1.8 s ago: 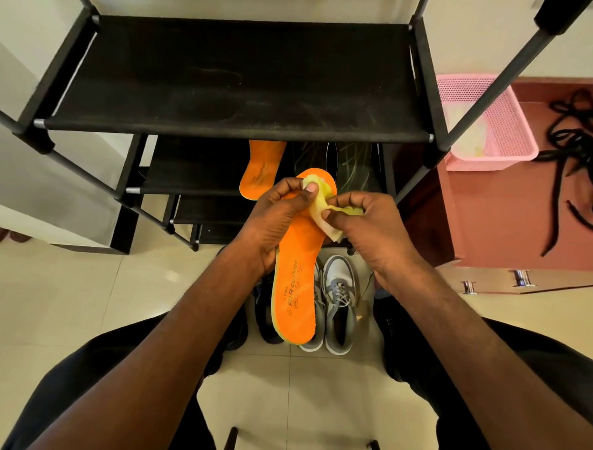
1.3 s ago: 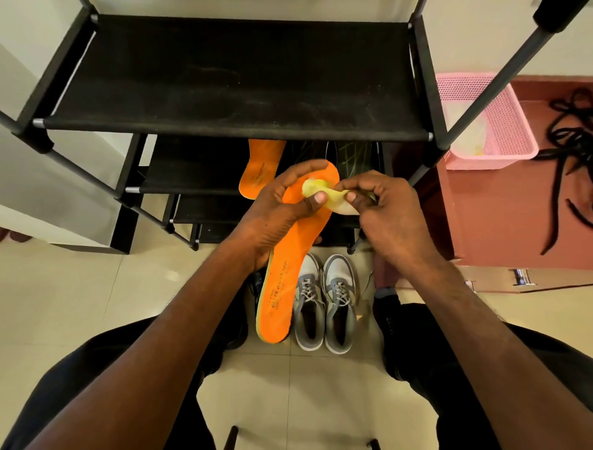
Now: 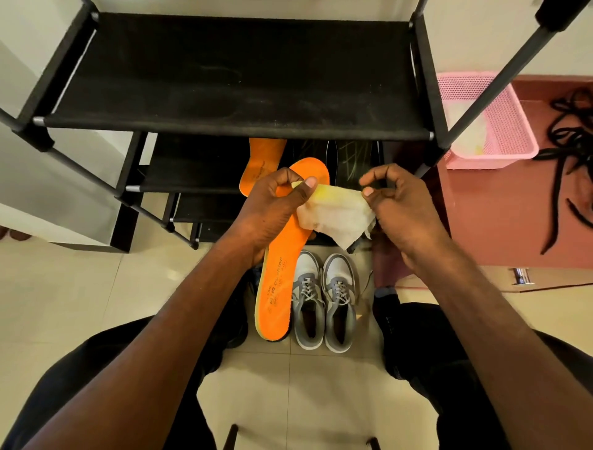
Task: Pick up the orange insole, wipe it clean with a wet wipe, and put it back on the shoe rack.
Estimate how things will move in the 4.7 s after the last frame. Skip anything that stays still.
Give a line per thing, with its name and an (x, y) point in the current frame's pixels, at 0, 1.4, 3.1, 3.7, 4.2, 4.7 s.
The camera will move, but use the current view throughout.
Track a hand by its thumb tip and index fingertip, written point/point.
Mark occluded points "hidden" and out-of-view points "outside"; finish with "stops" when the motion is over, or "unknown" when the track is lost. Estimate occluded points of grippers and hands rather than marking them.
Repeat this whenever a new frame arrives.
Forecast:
orange insole: (286, 248) (284, 250) (296, 255) (300, 255) (304, 255) (317, 267)
yellow-stained wet wipe: (335, 212) (335, 201) (307, 226) (295, 238) (335, 213) (348, 195)
left hand: (313, 182)/(307, 195) (316, 187)/(315, 199) (313, 183)/(322, 204) unknown
right hand: (366, 192)/(360, 183) (346, 192)/(342, 190) (314, 232)/(296, 224) (304, 240)/(286, 237) (342, 221)/(327, 211) (355, 204)/(343, 187)

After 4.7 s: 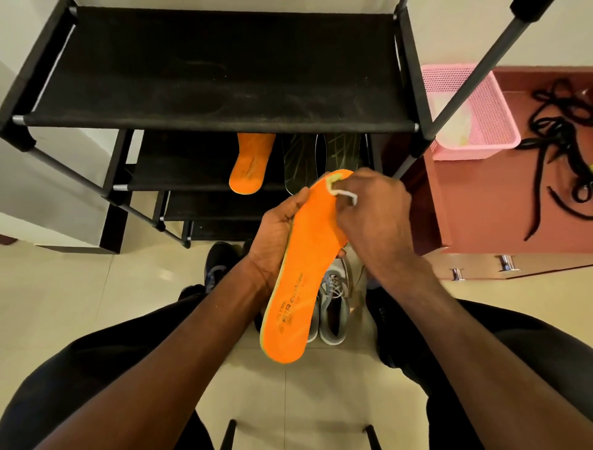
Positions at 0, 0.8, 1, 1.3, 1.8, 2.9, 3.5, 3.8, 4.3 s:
orange insole: (309, 260) (295, 243) (293, 241) (288, 246) (292, 239) (304, 198) (302, 196) (308, 201) (313, 205)
yellow-stained wet wipe: (337, 188) (325, 204) (319, 207) (285, 231) (339, 187) (301, 220) (303, 219) (338, 193) (340, 194)
left hand: (306, 195)/(338, 202) (287, 184)/(314, 193) (284, 183)/(309, 191) (283, 187)/(315, 199) (286, 178)/(307, 189) (281, 183)/(313, 194) (281, 181)/(313, 192) (289, 185)/(315, 192) (293, 190)/(319, 199)
right hand: (345, 196)/(332, 180) (332, 215)/(317, 199) (330, 219)/(314, 204) (300, 235)/(278, 226) (354, 195)/(336, 183) (309, 226)/(292, 215) (310, 226)/(294, 215) (341, 199)/(333, 184) (342, 199)/(336, 186)

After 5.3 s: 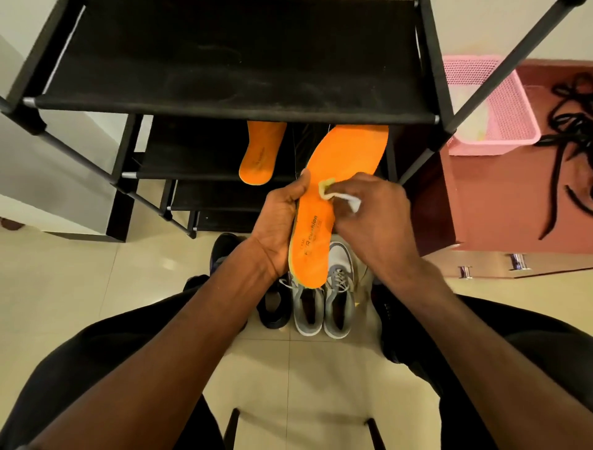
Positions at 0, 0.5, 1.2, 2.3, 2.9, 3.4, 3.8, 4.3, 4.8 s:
orange insole: (322, 199) (322, 187) (309, 185) (325, 184) (340, 180) (323, 183) (330, 182) (310, 179) (320, 177)
yellow-stained wet wipe: (333, 193) (315, 209) (301, 227) (320, 201) (338, 198) (306, 229) (353, 189) (305, 227) (312, 223)
left hand: (310, 175)/(340, 186) (298, 170)/(333, 181) (285, 169)/(319, 178) (303, 172)/(338, 182) (319, 188)/(342, 195) (298, 183)/(330, 194) (311, 184)/(328, 186) (290, 178)/(319, 183) (299, 180)/(327, 185)
right hand: (339, 201)/(323, 186) (322, 213)/(305, 205) (310, 228)/(294, 224) (326, 209)/(311, 197) (340, 202)/(330, 189) (309, 232)/(294, 226) (356, 194)/(345, 182) (313, 229)/(297, 224) (317, 228)/(303, 220)

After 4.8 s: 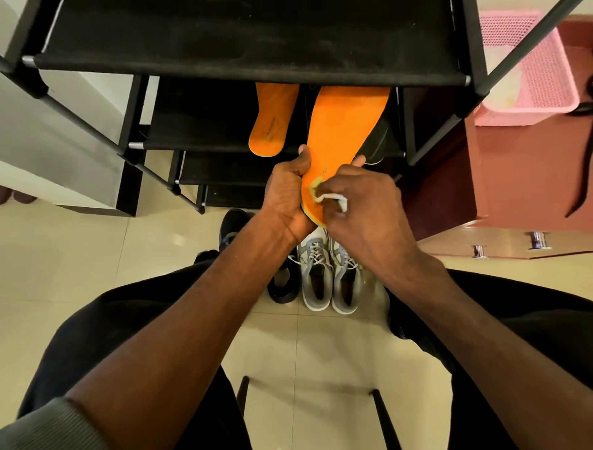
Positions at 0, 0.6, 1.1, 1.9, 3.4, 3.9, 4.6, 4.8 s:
orange insole: (335, 147) (333, 147) (352, 145) (340, 147) (335, 143) (351, 146) (329, 146) (336, 143)
yellow-stained wet wipe: (325, 195) (315, 203) (333, 184) (366, 161) (342, 184) (353, 170) (321, 195) (354, 167)
left hand: (312, 149)/(341, 156) (308, 144)/(346, 154) (324, 145)/(359, 156) (324, 141)/(356, 146) (314, 142)/(347, 149) (325, 147)/(358, 154) (303, 140)/(341, 151) (315, 144)/(347, 147)
right hand: (330, 200)/(316, 192) (314, 205)/(298, 205) (336, 190)/(318, 181) (369, 166)/(356, 152) (346, 188)/(328, 180) (360, 173)/(342, 164) (328, 194)/(309, 187) (360, 167)/(342, 158)

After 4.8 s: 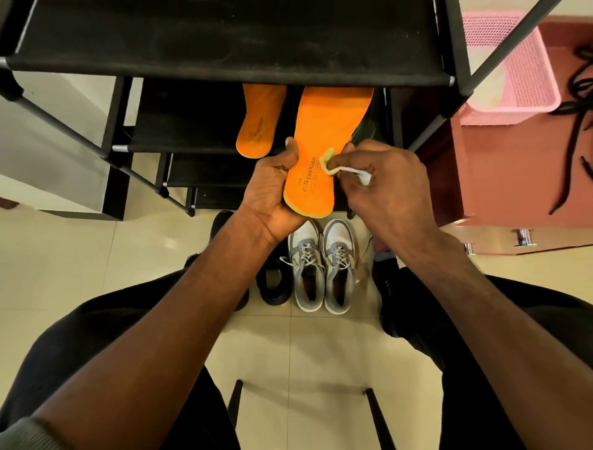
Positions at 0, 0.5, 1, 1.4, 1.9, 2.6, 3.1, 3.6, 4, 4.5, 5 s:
orange insole: (322, 144) (292, 142) (293, 144) (319, 169) (321, 149) (324, 147) (325, 144) (323, 146) (318, 145) (322, 150) (323, 150)
yellow-stained wet wipe: (340, 168) (310, 200) (330, 189) (351, 162) (346, 163) (354, 166) (345, 170) (349, 171) (337, 169) (340, 174) (315, 192)
left hand: (300, 145)/(333, 148) (281, 151)/(305, 144) (276, 142)/(301, 139) (313, 142)/(332, 141) (331, 149)/(327, 159) (335, 157)/(333, 157) (330, 146)/(330, 159) (327, 138)/(330, 157) (326, 145)/(320, 169) (306, 143)/(308, 130) (303, 146)/(336, 160)
right hand: (347, 168)/(328, 159) (315, 200)/(297, 192) (320, 188)/(313, 176) (345, 156)/(337, 153) (351, 152)/(343, 158) (357, 142)/(345, 159) (342, 153)/(336, 157) (346, 158)/(337, 160) (344, 162)/(332, 164) (325, 176)/(322, 166) (300, 191)/(297, 185)

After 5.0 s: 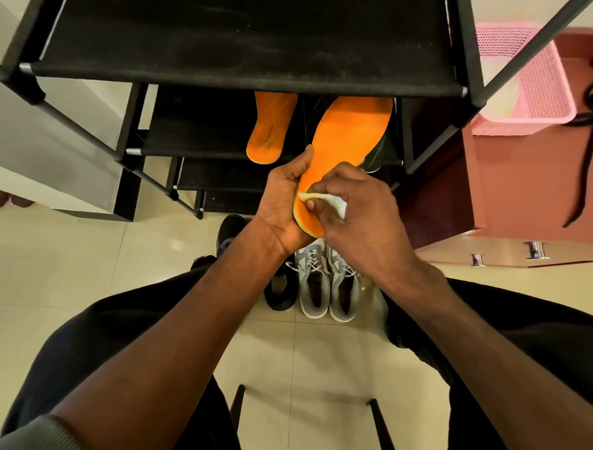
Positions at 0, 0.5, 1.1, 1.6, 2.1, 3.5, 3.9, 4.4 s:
yellow-stained wet wipe: (325, 199) (312, 215) (343, 194) (326, 215) (326, 217) (374, 168) (334, 195) (322, 210)
left hand: (313, 154)/(346, 168) (301, 152)/(338, 165) (311, 156)/(350, 167) (308, 156)/(352, 167) (304, 154)/(350, 165) (318, 164)/(342, 167) (321, 164)/(353, 173) (308, 160)/(347, 171)
right hand: (310, 199)/(306, 192) (296, 216)/(286, 211) (334, 194)/(325, 187) (311, 220)/(298, 215) (311, 219)/(297, 216) (368, 164)/(362, 154) (324, 191)/(312, 185) (305, 215)/(294, 209)

